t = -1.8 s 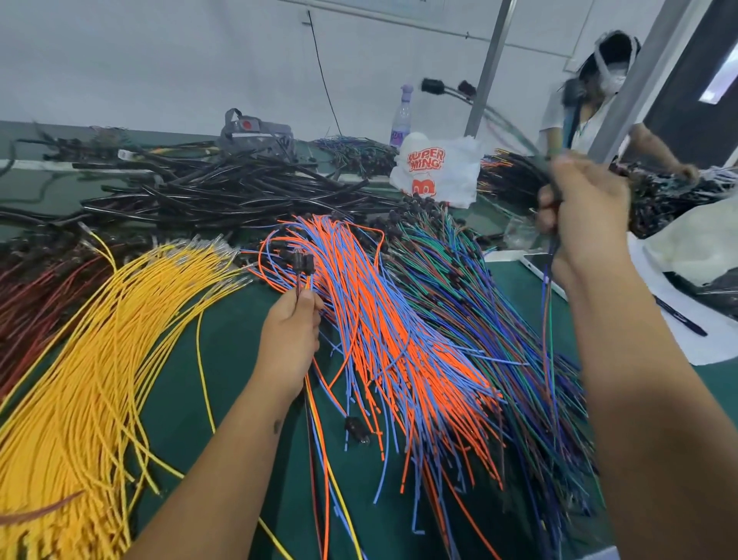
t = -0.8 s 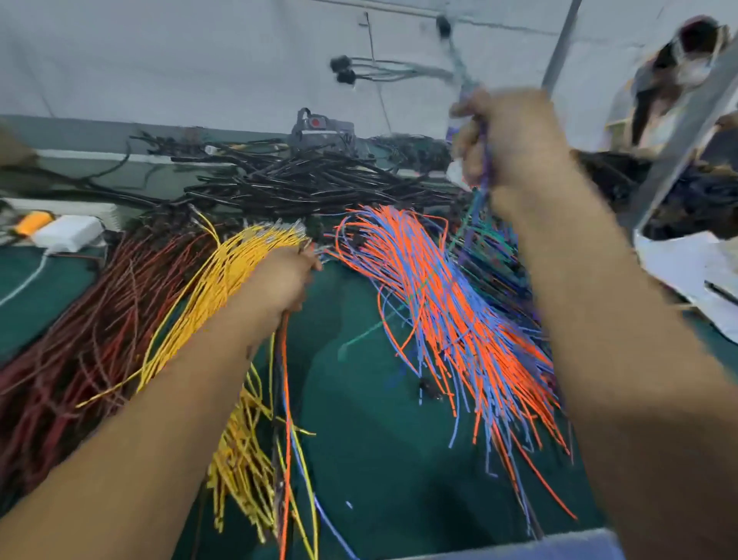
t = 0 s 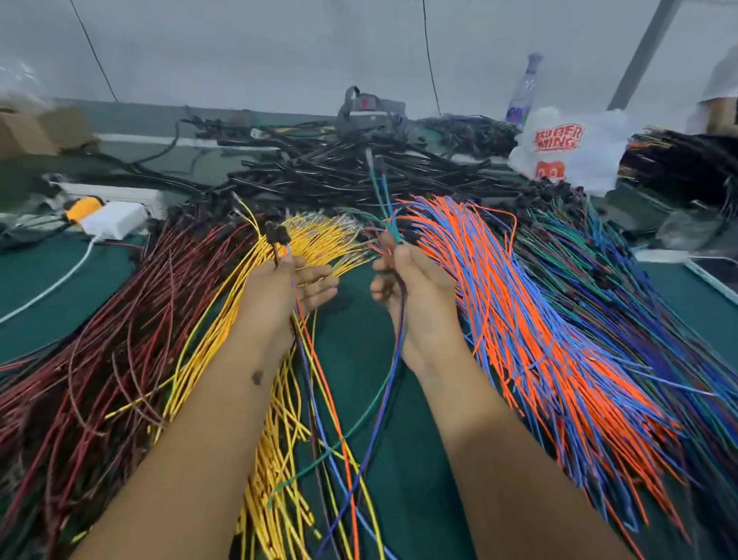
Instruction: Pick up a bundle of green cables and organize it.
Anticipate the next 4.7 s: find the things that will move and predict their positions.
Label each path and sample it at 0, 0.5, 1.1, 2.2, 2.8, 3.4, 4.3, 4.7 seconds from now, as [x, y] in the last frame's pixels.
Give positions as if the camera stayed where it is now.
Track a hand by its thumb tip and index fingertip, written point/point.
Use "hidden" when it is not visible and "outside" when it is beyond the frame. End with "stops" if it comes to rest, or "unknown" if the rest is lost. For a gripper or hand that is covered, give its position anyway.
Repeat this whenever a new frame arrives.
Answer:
multicolored wire bundle with connectors: [314, 375] [311, 374] [322, 386] [362, 348] [370, 291] [378, 223] [382, 167] [402, 113]
green and blue wires with connectors: [399, 329] [348, 382] [347, 398] hidden hidden hidden hidden hidden
left hand: [287, 254]/[304, 264] [289, 254]/[290, 260] [347, 263]/[367, 265] [398, 298]/[390, 329] unknown
right hand: [392, 251]/[380, 239] [317, 307]/[330, 330] [364, 268]/[369, 283] [461, 243]/[443, 251] unknown

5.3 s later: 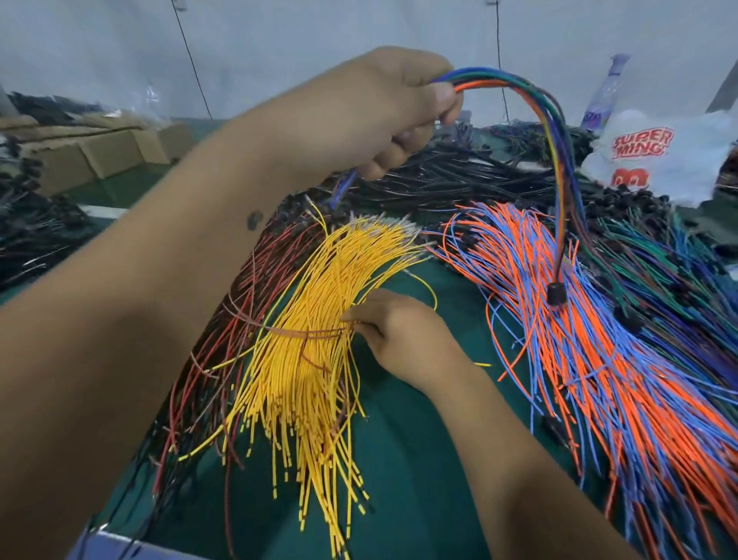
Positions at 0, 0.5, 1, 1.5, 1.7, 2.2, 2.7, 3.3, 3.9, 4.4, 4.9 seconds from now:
multicolored wire bundle with connectors: [525, 90] [469, 212] [478, 227] [492, 247] [495, 252] [489, 253] [495, 258] [471, 259] [456, 263] [487, 260] [509, 248]
left hand: [446, 94]/[444, 127] [394, 252]/[400, 272] [411, 284]/[427, 267] [377, 274]/[374, 290] [363, 268]/[364, 283] [386, 283]/[384, 295] [386, 278]/[388, 268] [306, 219]/[352, 214] [337, 224]/[381, 230] [376, 271]/[376, 264] [381, 215]/[393, 217]
right hand: [357, 317]/[337, 314] [425, 280]/[415, 258] [421, 254]/[427, 274] [462, 244]/[461, 251] [437, 245]/[449, 263] [402, 265]/[402, 274] [415, 267]/[412, 272] [396, 267]/[395, 275] [381, 272]/[372, 275] [406, 265]/[403, 266] [431, 259]/[423, 257]

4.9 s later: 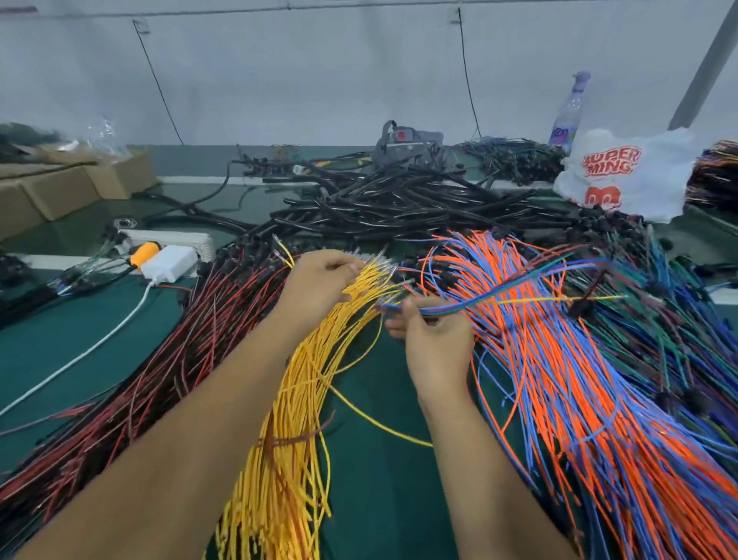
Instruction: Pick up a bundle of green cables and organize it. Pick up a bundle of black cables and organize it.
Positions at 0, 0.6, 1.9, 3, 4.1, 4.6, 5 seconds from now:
multicolored wire bundle with connectors: [490, 293] [485, 302] [477, 290] [471, 292] [477, 293] [478, 292] [495, 289]
black cable sleeve: hidden hidden [241, 234] [237, 348] [235, 331] [257, 359] [298, 337]
left hand: [352, 261]/[365, 262] [390, 253]/[373, 230] [225, 213]/[214, 205] [355, 310]/[358, 306] [345, 313]/[345, 312] [376, 324]/[346, 287] [351, 334]/[336, 341]
right hand: [408, 306]/[399, 307] [380, 311]/[374, 299] [395, 312]/[390, 318] [378, 301]/[372, 307] [371, 304]/[371, 297] [365, 306]/[367, 299] [387, 295]/[390, 287]

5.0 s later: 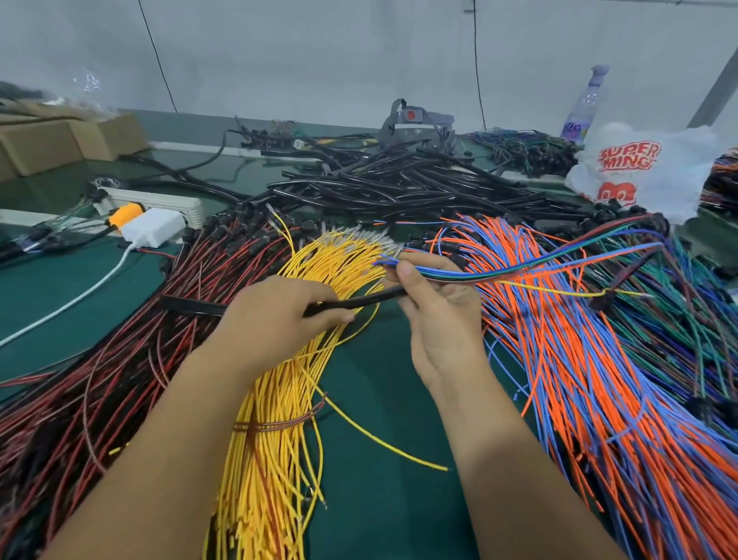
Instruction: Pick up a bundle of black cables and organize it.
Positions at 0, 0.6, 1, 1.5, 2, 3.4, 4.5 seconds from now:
multicolored wire bundle with connectors: [519, 267] [481, 270] [516, 263] [502, 263] [495, 268] [480, 277] [466, 260]
black cable sleeve: [294, 308] [247, 311] [236, 288] [248, 290] [244, 291] [229, 294] [190, 264]
left hand: [352, 309]/[335, 316] [351, 291]/[352, 291] [344, 273]/[345, 269] [332, 283]/[336, 281] [347, 292]/[353, 280] [357, 291]/[358, 280] [346, 305]/[356, 288]
right hand: [395, 268]/[401, 259] [349, 284]/[352, 275] [395, 268]/[401, 260] [400, 282]/[397, 279] [396, 280]/[393, 276] [374, 282]/[380, 282] [372, 292]/[372, 291]

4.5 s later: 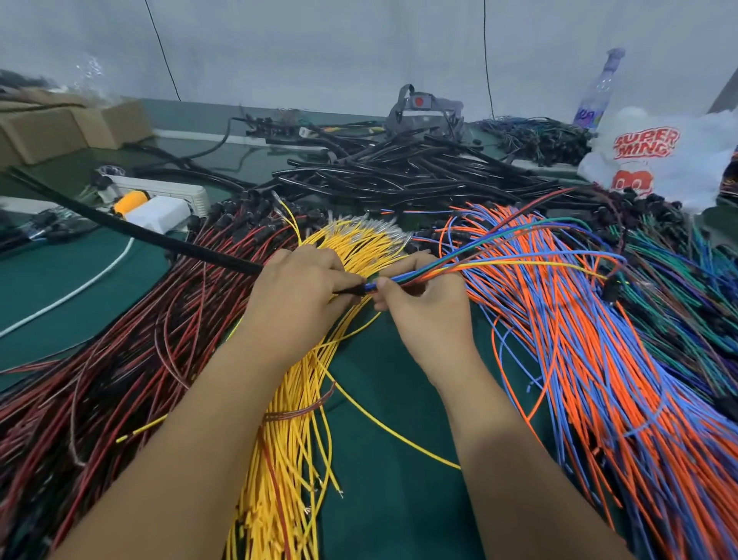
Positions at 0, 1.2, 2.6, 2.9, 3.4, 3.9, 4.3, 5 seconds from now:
multicolored wire bundle with connectors: [479, 248] [483, 259] [477, 268] [479, 262] [487, 268] [492, 281] [497, 282] [503, 296]
black cable sleeve: [196, 252] [220, 279] [241, 284] [244, 294] [249, 285] [243, 298] [250, 296] [260, 291]
left hand: [354, 295]/[364, 277] [363, 291]/[377, 267] [372, 286]/[373, 279] [372, 280]/[361, 301] [380, 288]/[370, 275] [382, 297]/[360, 302] [380, 294]/[369, 306] [392, 302]/[378, 294]
right hand: [381, 281]/[382, 281] [381, 280]/[380, 276] [393, 268]/[396, 269] [407, 250]/[399, 259] [389, 257]/[391, 268] [475, 239]/[462, 266] [404, 245]/[373, 262] [413, 242]/[398, 273]

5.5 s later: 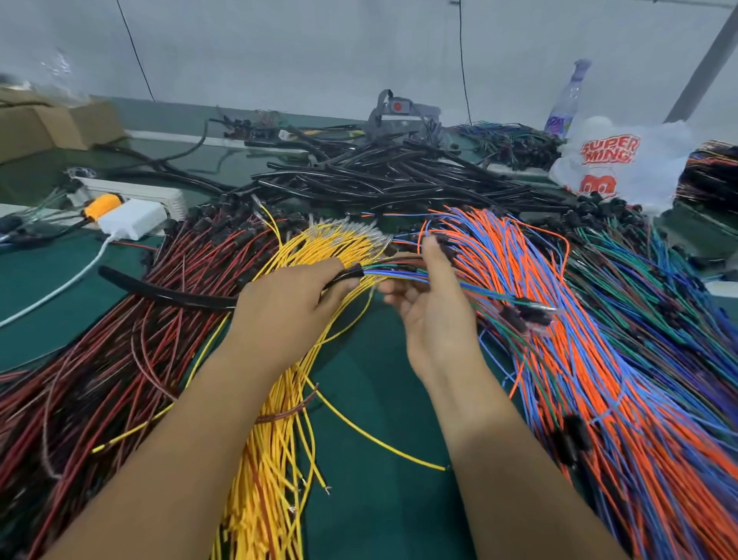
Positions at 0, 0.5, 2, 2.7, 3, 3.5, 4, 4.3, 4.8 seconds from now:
multicolored wire bundle with connectors: [467, 289] [459, 282] [417, 272] [406, 270] [397, 266] [390, 267] [380, 271] [376, 269] [383, 272]
black cable sleeve: [225, 304] [224, 303] [192, 290] [199, 310] [201, 313] [163, 312] [173, 315] [168, 323] [174, 325]
left hand: [357, 276]/[332, 291] [371, 297]/[346, 291] [352, 263]/[344, 266] [359, 280]/[343, 291] [356, 276]/[335, 297] [347, 271]/[350, 263] [360, 275]/[350, 284] [348, 275]/[347, 278] [353, 275]/[359, 281]
right hand: [421, 238]/[395, 255] [391, 241]/[376, 273] [409, 248]/[393, 254] [368, 253]/[366, 252] [430, 239]/[423, 233] [406, 260]/[406, 250] [392, 250]/[403, 240] [367, 266]/[378, 264] [401, 249]/[403, 249]

